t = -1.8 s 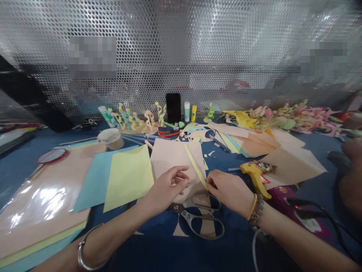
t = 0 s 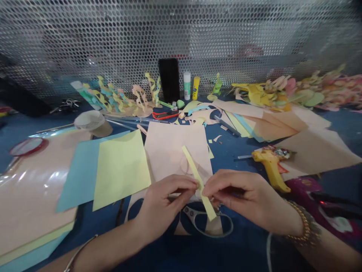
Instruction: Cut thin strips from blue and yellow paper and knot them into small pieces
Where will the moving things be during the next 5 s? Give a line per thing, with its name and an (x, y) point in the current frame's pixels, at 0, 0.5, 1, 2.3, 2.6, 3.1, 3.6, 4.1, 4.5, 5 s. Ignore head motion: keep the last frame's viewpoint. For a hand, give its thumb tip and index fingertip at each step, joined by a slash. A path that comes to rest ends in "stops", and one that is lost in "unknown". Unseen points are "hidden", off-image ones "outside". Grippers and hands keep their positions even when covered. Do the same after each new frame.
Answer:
thin yellow paper strip: (200, 184) (196, 195) (200, 185) (196, 190) (201, 194) (199, 194) (202, 194) (202, 196) (203, 195) (199, 191)
left hand: (190, 191)/(197, 191) (191, 194)/(203, 189) (195, 196)/(197, 201) (194, 194)/(196, 197) (198, 195)/(203, 201) (196, 192)/(202, 203) (197, 197)/(203, 205) (197, 198)/(197, 197) (200, 207)/(201, 200) (197, 195)/(196, 191)
right hand: (215, 195)/(204, 198) (213, 213)/(211, 221) (215, 183)/(205, 179) (207, 195)/(207, 195) (210, 195)/(211, 197) (209, 201)/(205, 199) (203, 202)/(206, 199) (204, 203)/(208, 201) (205, 201)/(209, 201) (206, 196)/(201, 198)

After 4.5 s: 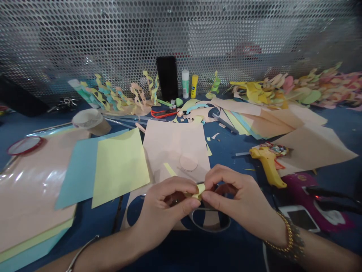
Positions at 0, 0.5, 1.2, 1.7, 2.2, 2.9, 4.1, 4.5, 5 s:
thin yellow paper strip: (200, 190) (196, 186) (197, 187) (197, 186) (197, 186) (197, 186) (195, 185) (196, 186) (196, 183)
left hand: (197, 202)/(198, 195) (194, 190)/(193, 186) (194, 190)/(195, 189) (196, 194)/(196, 191) (194, 192)/(195, 188) (192, 190)/(194, 189) (193, 190)/(189, 189) (193, 191)/(192, 189) (193, 185)/(193, 185)
right hand: (202, 196)/(206, 196) (203, 191)/(199, 193) (200, 192)/(199, 193) (202, 191)/(201, 192) (203, 192)/(200, 193) (202, 191)/(198, 191) (202, 190)/(200, 190) (202, 192)/(200, 192) (204, 189)/(199, 189)

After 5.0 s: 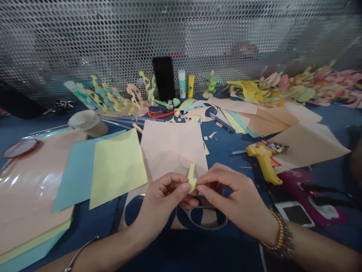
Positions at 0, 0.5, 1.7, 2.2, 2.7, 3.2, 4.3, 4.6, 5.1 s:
left hand: (189, 184)/(189, 184) (191, 196)/(192, 186) (187, 190)/(189, 191) (187, 189)/(190, 192) (188, 191)/(191, 192) (186, 189)/(188, 185) (186, 192)/(189, 194) (188, 196)/(189, 199) (186, 185)/(187, 184)
right hand: (200, 187)/(195, 188) (197, 191)/(201, 191) (198, 192)/(199, 194) (199, 191)/(201, 190) (196, 197)/(200, 190) (197, 193)/(200, 191) (192, 196)/(190, 193) (191, 193)/(188, 192) (193, 188)/(186, 189)

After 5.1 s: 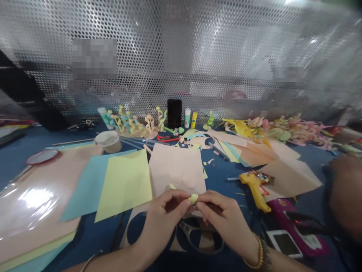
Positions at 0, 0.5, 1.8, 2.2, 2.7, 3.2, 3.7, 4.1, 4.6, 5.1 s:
left hand: (191, 200)/(191, 199) (191, 201)/(191, 203) (196, 210)/(197, 197) (194, 206)/(196, 199) (194, 204)/(197, 201) (193, 203)/(196, 203) (194, 206)/(195, 205) (195, 206)/(196, 204) (194, 205)/(195, 208) (193, 200)/(195, 205)
right hand: (196, 204)/(190, 205) (197, 203)/(191, 203) (199, 197)/(200, 205) (197, 199)/(198, 206) (196, 201)/(197, 208) (198, 197)/(199, 205) (197, 201)/(199, 209) (198, 195)/(200, 205) (197, 196)/(199, 206) (198, 197)/(199, 210)

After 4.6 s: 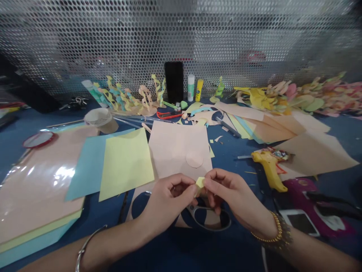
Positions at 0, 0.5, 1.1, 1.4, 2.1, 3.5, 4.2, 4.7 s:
thin yellow paper strip: (200, 183) (199, 183) (199, 183) (199, 182) (198, 181) (193, 196) (192, 195) (196, 195)
left hand: (198, 187)/(199, 191) (197, 182)/(199, 188) (200, 187)/(199, 187) (197, 184)/(197, 187) (196, 186)/(199, 178) (187, 201)/(194, 200) (186, 203)/(196, 208) (192, 199)/(195, 197)
right hand: (202, 179)/(204, 188) (203, 179)/(203, 193) (202, 180)/(206, 188) (204, 177)/(205, 189) (203, 180)/(205, 193) (208, 198)/(204, 204) (207, 199)/(197, 198) (201, 200)/(198, 200)

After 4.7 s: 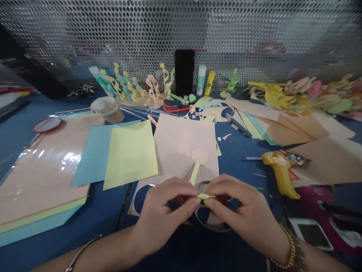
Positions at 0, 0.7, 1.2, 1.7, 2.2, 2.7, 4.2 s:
thin yellow paper strip: (201, 194) (204, 191) (204, 188) stops
left hand: (197, 199)/(201, 197) (200, 193)/(202, 197) (200, 193)/(196, 194) (198, 188)/(197, 193) (198, 189)/(197, 188) (198, 189)/(200, 191) (201, 192)/(199, 192)
right hand: (206, 200)/(204, 200) (204, 198)/(198, 193) (203, 196)/(202, 192) (204, 196)/(201, 194) (207, 190)/(204, 194) (207, 188)/(203, 193) (203, 193)/(202, 195)

